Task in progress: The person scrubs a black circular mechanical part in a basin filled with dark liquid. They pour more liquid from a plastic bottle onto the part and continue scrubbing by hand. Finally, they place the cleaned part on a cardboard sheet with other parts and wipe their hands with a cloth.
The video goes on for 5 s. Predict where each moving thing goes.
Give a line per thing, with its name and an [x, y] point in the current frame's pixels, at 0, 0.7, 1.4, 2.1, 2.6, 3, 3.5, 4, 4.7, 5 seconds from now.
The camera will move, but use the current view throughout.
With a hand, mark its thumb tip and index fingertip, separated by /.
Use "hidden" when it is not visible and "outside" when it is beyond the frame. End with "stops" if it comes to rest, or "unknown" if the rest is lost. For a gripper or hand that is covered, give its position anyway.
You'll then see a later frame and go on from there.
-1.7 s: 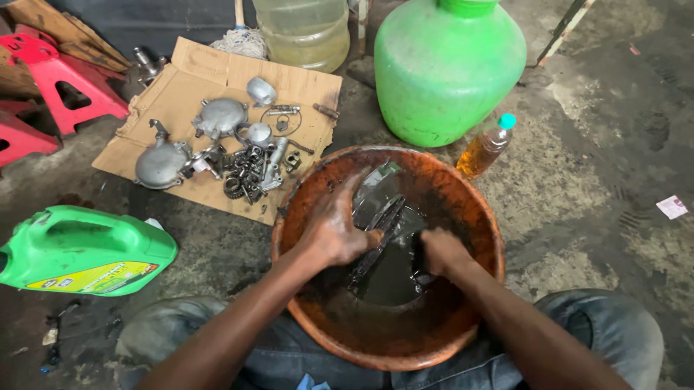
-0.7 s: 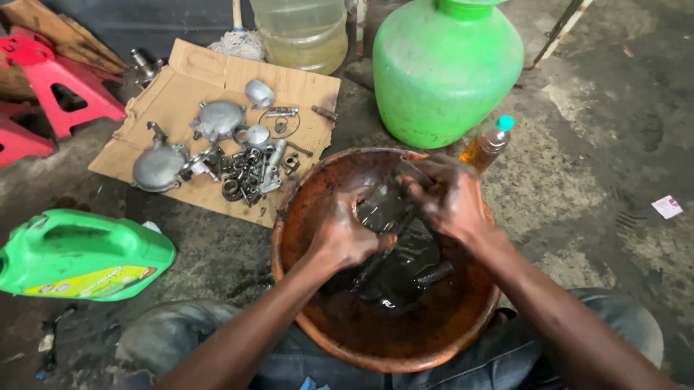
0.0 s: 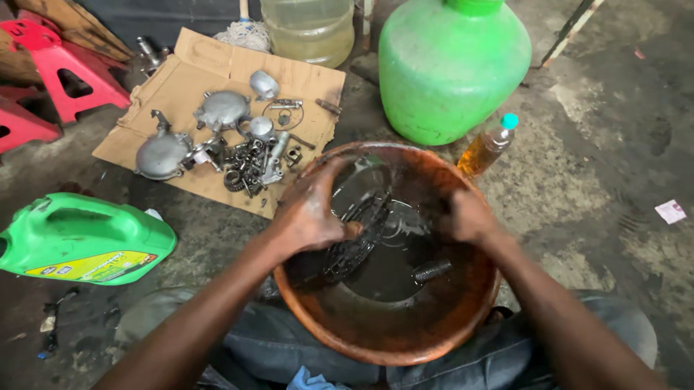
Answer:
black round grille fan cover: [356, 225] [383, 214] [373, 238] [384, 236] [383, 247] [383, 247] [380, 253] [379, 253] [380, 247] [377, 234]
left hand: [358, 229]/[344, 157] [384, 220]/[363, 161] [384, 239]/[368, 192] [379, 256]/[358, 193] [389, 246]/[408, 193] [385, 240]/[405, 203] [380, 247]/[398, 197] [379, 240]/[404, 206] [386, 249]/[357, 174] [377, 242]/[357, 181]
right hand: [429, 217]/[437, 214] [437, 184]/[435, 177] [411, 219]/[384, 201] [422, 215]/[397, 197] [405, 217]/[383, 204] [413, 223]/[390, 196] [407, 230]/[388, 216] [406, 226]/[385, 209] [420, 241]/[429, 234] [421, 246]/[426, 233]

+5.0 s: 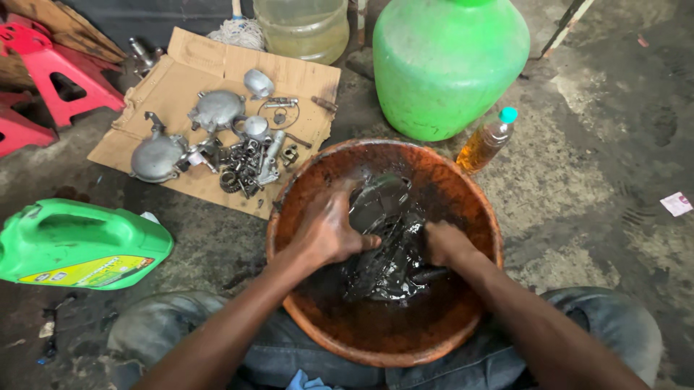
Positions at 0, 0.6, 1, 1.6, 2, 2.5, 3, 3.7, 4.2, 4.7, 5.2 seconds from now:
left hand: [377, 242]/[357, 179] [392, 244]/[382, 195] [394, 244]/[385, 195] [388, 245]/[384, 194] [389, 244]/[382, 185] [369, 244]/[363, 189] [370, 242]/[361, 184] [354, 233]/[338, 180] [338, 256]/[312, 176] [346, 253]/[317, 169] [340, 247]/[329, 173]
right hand: [424, 244]/[429, 230] [392, 198]/[402, 181] [396, 208]/[401, 196] [404, 199]/[412, 190] [403, 200]/[410, 188] [393, 213]/[409, 187] [399, 200]/[415, 187] [431, 212]/[443, 195] [426, 218]/[436, 203] [414, 198]/[429, 180] [435, 239]/[438, 217]

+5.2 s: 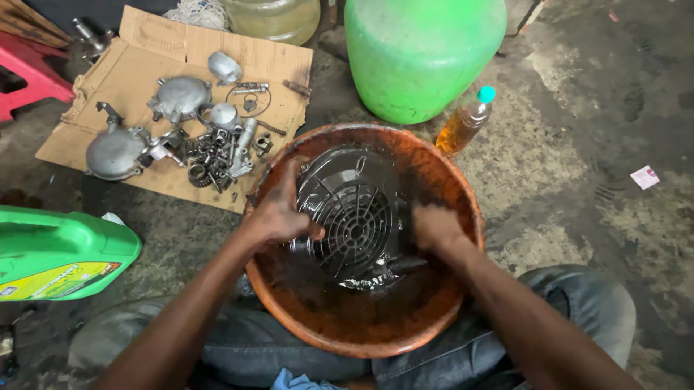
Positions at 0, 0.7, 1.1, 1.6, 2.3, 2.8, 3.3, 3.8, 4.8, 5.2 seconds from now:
black round grille fan cover: [347, 221] [351, 221] [344, 223] [343, 221] [346, 220] [349, 223] [344, 218] [323, 211] [337, 217] [336, 224]
left hand: [318, 234]/[305, 159] [328, 214]/[326, 197] [305, 180]/[358, 200] [301, 186]/[348, 203] [286, 197]/[346, 204] [311, 183]/[344, 204] [312, 203]/[268, 188] [291, 197]/[301, 191] [292, 186]/[318, 196] [287, 187]/[313, 191]
right hand: [414, 223]/[417, 201] [419, 222]/[424, 219] [354, 226]/[350, 210] [356, 238]/[344, 218] [340, 251]/[337, 225] [368, 216]/[369, 205] [392, 218]/[396, 211] [415, 225]/[422, 211] [328, 227]/[340, 196] [366, 271]/[332, 240]

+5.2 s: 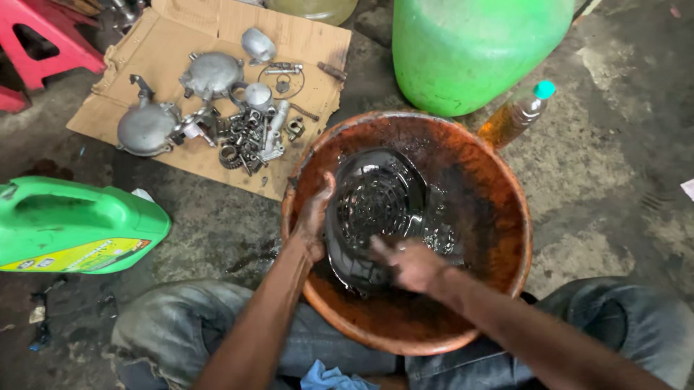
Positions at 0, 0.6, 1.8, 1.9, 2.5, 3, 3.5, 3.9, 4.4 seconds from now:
black round grille fan cover: [375, 217] [376, 219] [379, 214] [382, 212] [386, 225] [391, 230] [399, 235] [394, 234] [390, 235]
left hand: [327, 176]/[351, 181] [331, 180]/[358, 191] [331, 178]/[359, 185] [333, 175]/[360, 191] [338, 174]/[370, 188] [344, 183]/[367, 192] [346, 183]/[374, 194] [339, 184]/[368, 195] [344, 180]/[371, 196]
right hand: [399, 266]/[365, 232] [417, 255]/[408, 224] [369, 265]/[378, 252] [375, 273]/[380, 245] [425, 230]/[427, 202] [363, 233]/[372, 204] [361, 203]/[372, 187] [368, 199]/[379, 185] [386, 206]/[390, 171]

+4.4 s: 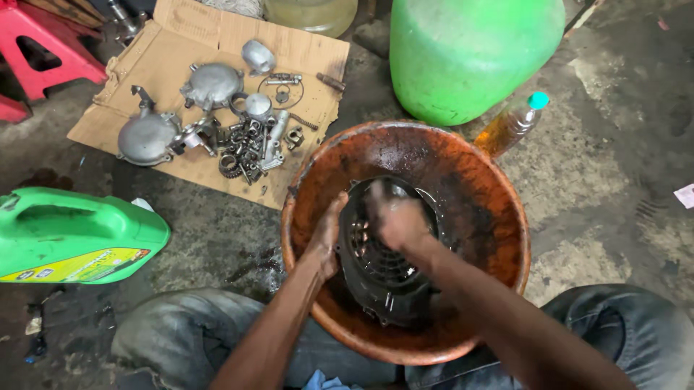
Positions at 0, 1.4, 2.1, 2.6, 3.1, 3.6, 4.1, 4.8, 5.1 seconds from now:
black round grille fan cover: [388, 247] [379, 241] [378, 249] [377, 241] [375, 240] [377, 242] [379, 245] [390, 248] [387, 245]
left hand: [341, 193]/[368, 208] [378, 183]/[355, 203] [374, 185]/[368, 201] [354, 184]/[361, 199] [341, 184]/[352, 190] [346, 190]/[360, 202] [349, 195]/[358, 212] [352, 200]/[365, 210] [345, 201]/[363, 210]
right hand: [383, 217]/[386, 182] [420, 245]/[403, 225] [406, 224]/[406, 192] [450, 235]/[454, 219] [437, 221]/[451, 198] [390, 233]/[391, 223] [391, 210]/[397, 208] [393, 272]/[381, 238] [373, 282]/[365, 250]

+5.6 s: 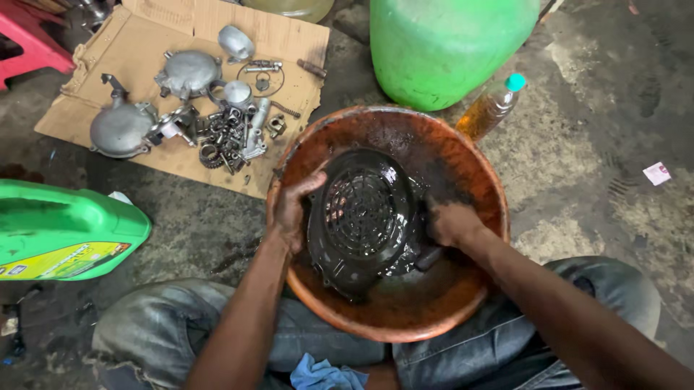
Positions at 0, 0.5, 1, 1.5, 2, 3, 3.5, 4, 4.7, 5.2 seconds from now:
left hand: [322, 179]/[327, 170] [324, 182]/[338, 187] [329, 184]/[337, 191] [331, 182]/[346, 189] [329, 184]/[343, 190] [339, 174]/[346, 191] [333, 183]/[348, 187] [320, 174]/[333, 178] [322, 173]/[332, 180] [317, 178]/[327, 182]
right hand: [438, 225]/[433, 193] [346, 284]/[345, 247] [377, 282]/[351, 252] [408, 282]/[381, 243] [409, 274]/[372, 250] [344, 219]/[363, 190] [385, 275]/[358, 239] [386, 256]/[372, 241] [363, 253]/[354, 240] [355, 233]/[355, 224]

